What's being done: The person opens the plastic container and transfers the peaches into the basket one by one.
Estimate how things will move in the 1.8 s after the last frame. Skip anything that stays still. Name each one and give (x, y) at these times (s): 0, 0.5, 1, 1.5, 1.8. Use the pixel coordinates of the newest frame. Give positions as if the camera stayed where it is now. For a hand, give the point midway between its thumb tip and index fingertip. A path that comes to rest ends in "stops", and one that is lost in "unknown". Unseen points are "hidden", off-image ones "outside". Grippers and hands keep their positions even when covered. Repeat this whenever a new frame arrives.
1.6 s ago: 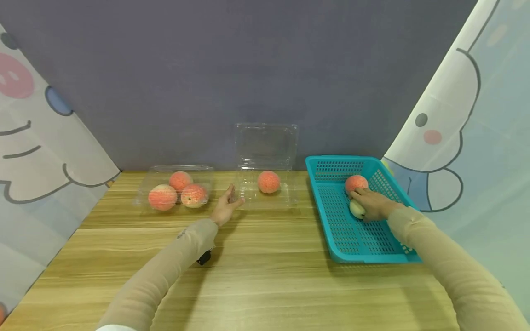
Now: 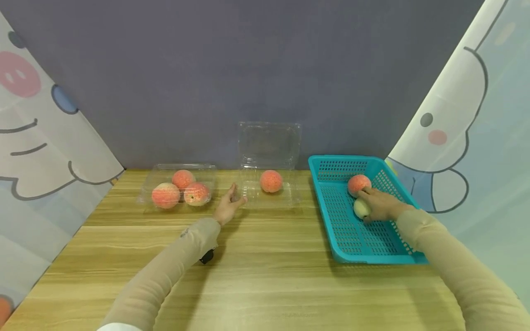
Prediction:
right hand: (363, 211) (360, 200) (357, 185) (344, 177) (328, 177)

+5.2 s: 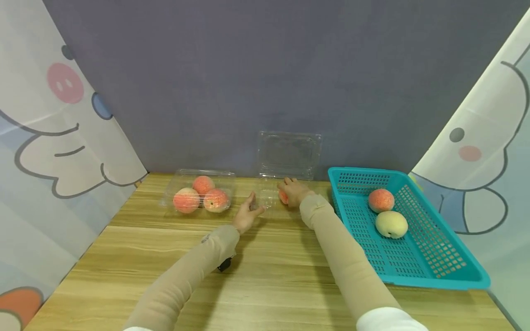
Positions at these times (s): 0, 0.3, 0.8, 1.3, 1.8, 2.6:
pink-red peach: (288, 195) (289, 196) (290, 192) (290, 186) (295, 183) (332, 176)
right hand: (283, 196) (283, 198) (283, 193) (284, 189) (290, 187) (327, 180)

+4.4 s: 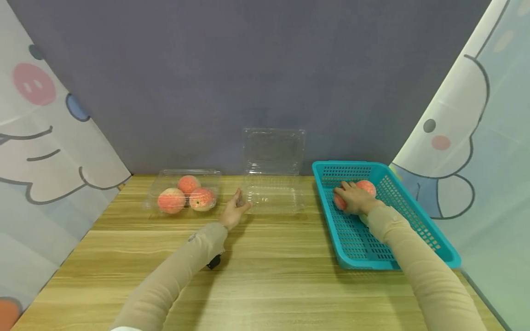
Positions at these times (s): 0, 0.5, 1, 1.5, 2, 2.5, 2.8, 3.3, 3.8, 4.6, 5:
left hand: (243, 197) (243, 196) (244, 195) (245, 194) (241, 195) (231, 204) (203, 204) (162, 204) (173, 194) (186, 197) (190, 198)
right hand: (343, 204) (342, 205) (342, 202) (339, 201) (340, 199) (316, 215) (284, 245) (228, 232) (215, 197) (209, 196) (209, 196)

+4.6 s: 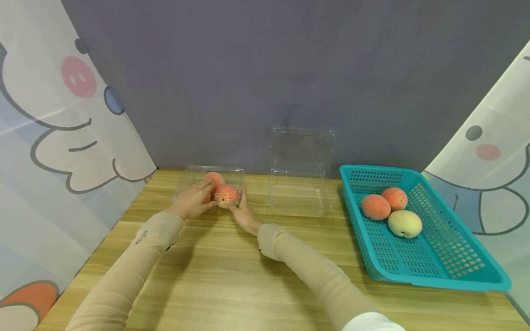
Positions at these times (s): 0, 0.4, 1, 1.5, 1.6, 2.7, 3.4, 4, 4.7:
clear plastic clamshell container: (210, 187) (211, 186) (214, 185) (213, 185) (213, 184) (212, 184) (212, 185) (212, 183) (213, 174)
left hand: (212, 194) (216, 196) (217, 194) (219, 192) (220, 192) (213, 187) (216, 193) (218, 174) (221, 146)

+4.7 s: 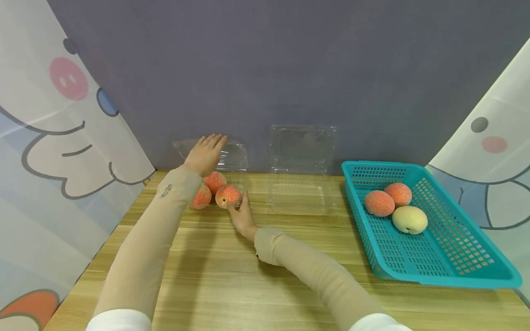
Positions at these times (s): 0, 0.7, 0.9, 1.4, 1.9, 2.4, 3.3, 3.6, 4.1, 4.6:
left hand: (219, 146) (195, 165) (183, 183) (183, 185) (197, 192) (216, 212) (241, 242) (243, 238) (235, 233) (222, 219)
right hand: (235, 197) (235, 196) (235, 196) (237, 196) (237, 206) (263, 251) (490, 216) (494, 227) (483, 229) (481, 229)

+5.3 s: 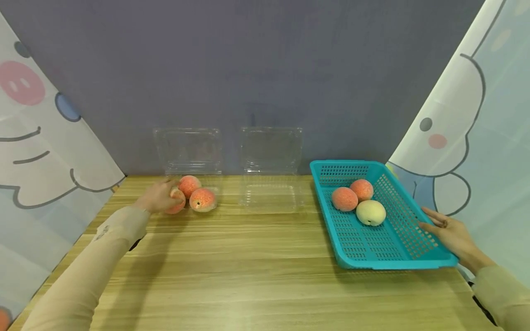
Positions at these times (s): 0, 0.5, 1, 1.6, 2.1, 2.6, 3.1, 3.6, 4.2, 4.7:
red and yellow peach: (172, 201) (173, 201) (173, 201) (172, 198) (171, 191) (188, 185) (215, 190) (262, 198) (331, 204) (353, 216)
left hand: (175, 191) (174, 197) (176, 199) (175, 198) (173, 190) (188, 185) (220, 191) (269, 201) (341, 210) (365, 223)

